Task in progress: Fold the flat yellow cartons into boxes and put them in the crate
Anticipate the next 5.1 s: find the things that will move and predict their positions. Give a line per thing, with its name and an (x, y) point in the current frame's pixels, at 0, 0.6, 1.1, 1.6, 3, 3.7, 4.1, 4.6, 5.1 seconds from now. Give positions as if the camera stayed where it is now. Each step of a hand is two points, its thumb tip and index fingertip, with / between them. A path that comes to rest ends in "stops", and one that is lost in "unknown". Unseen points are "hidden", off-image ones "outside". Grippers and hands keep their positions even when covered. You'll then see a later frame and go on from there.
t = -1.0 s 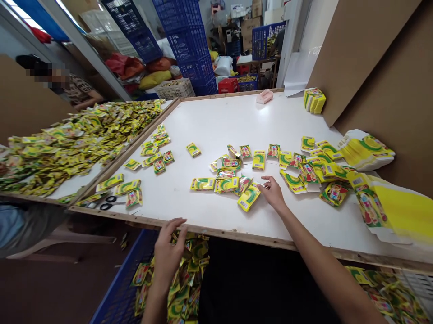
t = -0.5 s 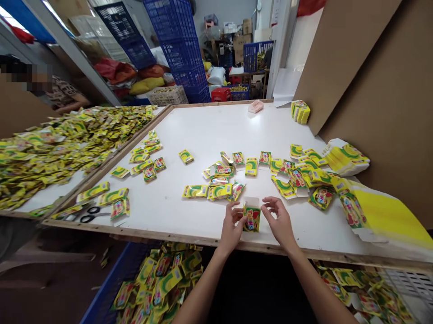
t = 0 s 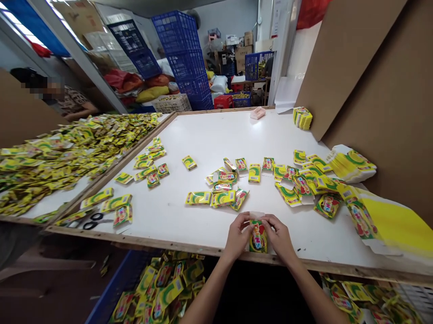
yellow carton: (199, 198) (199, 198) (199, 198) (199, 198) (245, 233) (254, 235) (254, 235) (225, 243) hidden
yellow carton: (223, 198) (223, 198) (223, 198) (223, 198) (223, 198) (223, 198) (223, 198) (223, 198) (236, 202)
yellow carton: (240, 199) (240, 199) (240, 199) (240, 199) (240, 199) (240, 199) (240, 199) (240, 199) (258, 204)
left hand: (255, 225)/(254, 220) (258, 220)/(258, 218) (258, 220)/(259, 220) (259, 228)/(258, 221) (250, 226)/(243, 215) (254, 226)/(251, 215) (255, 222)/(253, 219) (226, 232)/(227, 229) (220, 232)/(216, 225)
right hand: (263, 221)/(260, 220) (262, 220)/(260, 219) (264, 221)/(262, 222) (264, 226)/(259, 223) (253, 228)/(253, 219) (260, 222)/(257, 217) (259, 220)/(256, 220) (259, 223)/(254, 218) (237, 202)/(230, 202)

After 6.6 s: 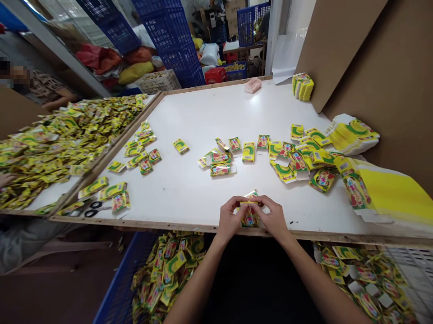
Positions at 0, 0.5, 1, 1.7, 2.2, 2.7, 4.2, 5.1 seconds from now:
yellow carton: (252, 195) (252, 195) (238, 203) (253, 215) (256, 217) (256, 213) hidden hidden
yellow carton: (221, 169) (221, 169) (221, 169) (221, 169) (221, 169) (221, 169) (247, 212) (247, 213)
left hand: (248, 205)/(249, 201) (242, 208)/(245, 205) (195, 224)/(190, 214) (251, 210)/(251, 205) (254, 206)/(257, 203) (253, 199)/(255, 199) (246, 204)/(243, 195) (246, 203)/(243, 199)
right hand: (252, 204)/(249, 201) (257, 205)/(252, 202) (248, 199)/(247, 201) (258, 205)/(255, 205) (259, 205)/(256, 203) (259, 197)/(259, 200) (254, 199)/(252, 196) (253, 201)/(250, 199)

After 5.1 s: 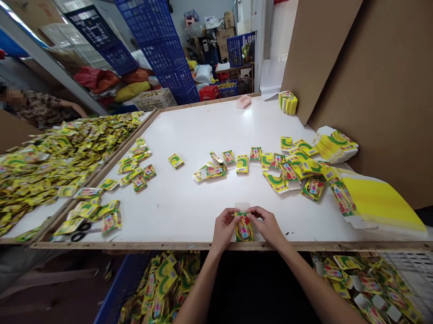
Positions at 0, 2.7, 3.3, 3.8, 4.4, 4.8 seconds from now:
yellow carton: (216, 159) (216, 159) (224, 186) (233, 217) (239, 228) (239, 229)
yellow carton: (216, 171) (216, 171) (253, 190) stops
yellow carton: (200, 176) hidden (228, 195) stops
right hand: (248, 214)/(246, 212) (244, 213)/(240, 214) (250, 210)/(247, 205) (244, 218)/(246, 206) (243, 213)/(240, 210) (239, 217)/(237, 214)

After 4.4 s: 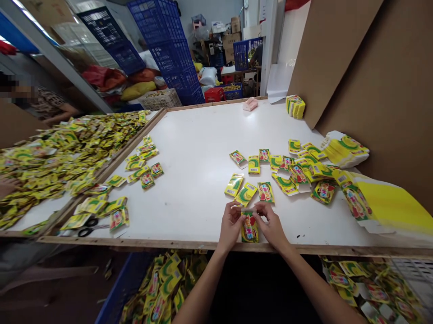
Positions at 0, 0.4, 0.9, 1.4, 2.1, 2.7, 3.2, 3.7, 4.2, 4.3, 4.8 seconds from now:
yellow carton: (266, 192) (266, 192) (266, 192) (265, 191) (257, 225) (254, 227) (254, 228) (254, 226) (252, 229) (238, 231) (188, 252)
yellow carton: (246, 193) (246, 193) (246, 193) (246, 193) (246, 193) (246, 193) (246, 193) (246, 193) (246, 193) (241, 204) (245, 205)
left hand: (247, 216)/(244, 207) (248, 216)/(248, 213) (249, 218)/(250, 215) (173, 253)/(172, 249) (255, 222)/(249, 209) (252, 222)/(249, 216) (250, 219)/(250, 213) (251, 214)/(251, 212) (245, 223)/(247, 220) (231, 225)/(233, 221) (182, 245)/(181, 240)
right hand: (255, 213)/(252, 210) (251, 216)/(249, 214) (254, 217)/(250, 217) (278, 198)/(272, 192) (271, 212)/(268, 206) (259, 219)/(256, 213) (258, 217)/(254, 214) (257, 212)/(255, 213) (253, 208)/(250, 211) (247, 206)/(244, 206) (240, 211)/(239, 201)

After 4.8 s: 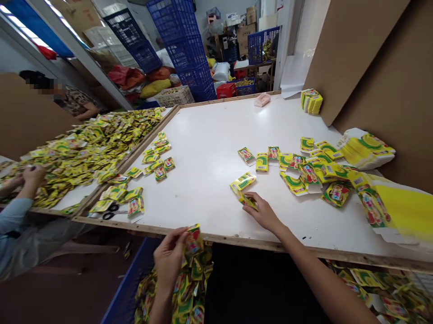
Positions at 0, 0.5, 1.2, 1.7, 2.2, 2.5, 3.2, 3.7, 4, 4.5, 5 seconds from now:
yellow carton: (249, 201) (256, 222) (263, 223) (263, 226) (263, 225) (204, 242) hidden hidden hidden hidden hidden
yellow carton: (243, 183) (243, 183) (243, 183) (243, 183) (243, 183) (243, 183) (256, 213) (255, 222) (253, 223) stops
left hand: (188, 233)/(188, 229) (253, 218)/(248, 208) (260, 214)/(260, 210) (261, 212)/(262, 211) (260, 216)/(261, 214) (205, 228)/(206, 229) (258, 209)/(255, 201) (256, 215)/(251, 204) (252, 213)/(251, 208) stops
right hand: (245, 207)/(244, 197) (260, 214)/(261, 205) (269, 210)/(266, 204) (266, 213)/(263, 212) (267, 215)/(263, 214) (252, 197)/(245, 187) (261, 202)/(263, 195) (261, 212)/(262, 205) (257, 210)/(254, 211) stops

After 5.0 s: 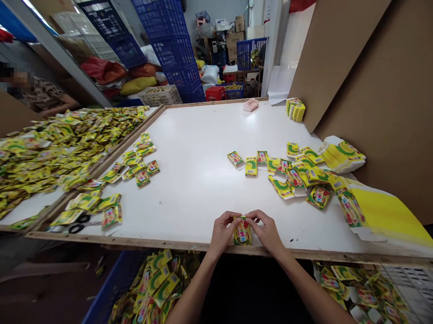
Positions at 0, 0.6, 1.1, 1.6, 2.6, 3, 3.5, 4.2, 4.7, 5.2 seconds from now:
yellow carton: hidden hidden (285, 212) (270, 216) (244, 229) (241, 231) (240, 232) (160, 256) hidden hidden
yellow carton: hidden hidden (259, 193) (259, 193) (259, 193) (259, 193) (259, 193) (259, 193) (240, 222) (245, 230)
yellow carton: (281, 186) (281, 186) (270, 220) (272, 221) (278, 225) stops
yellow carton: hidden hidden (281, 185) (291, 196) stops
left hand: (241, 218)/(242, 217) (169, 248)/(167, 242) (221, 228)/(223, 225) (243, 227)/(244, 218) (243, 221)/(244, 219) (240, 219)/(240, 214) (240, 218)/(242, 217) (161, 243)/(158, 236) (229, 227)/(226, 211) (242, 226)/(243, 217)
right hand: (247, 218)/(245, 219) (286, 160)/(295, 159) (274, 187)/(275, 180) (275, 221)/(267, 207) (249, 218)/(245, 214) (245, 218)/(242, 217) (244, 217)/(243, 219) (268, 201)/(271, 205) (242, 205)/(236, 209) (251, 221)/(249, 220)

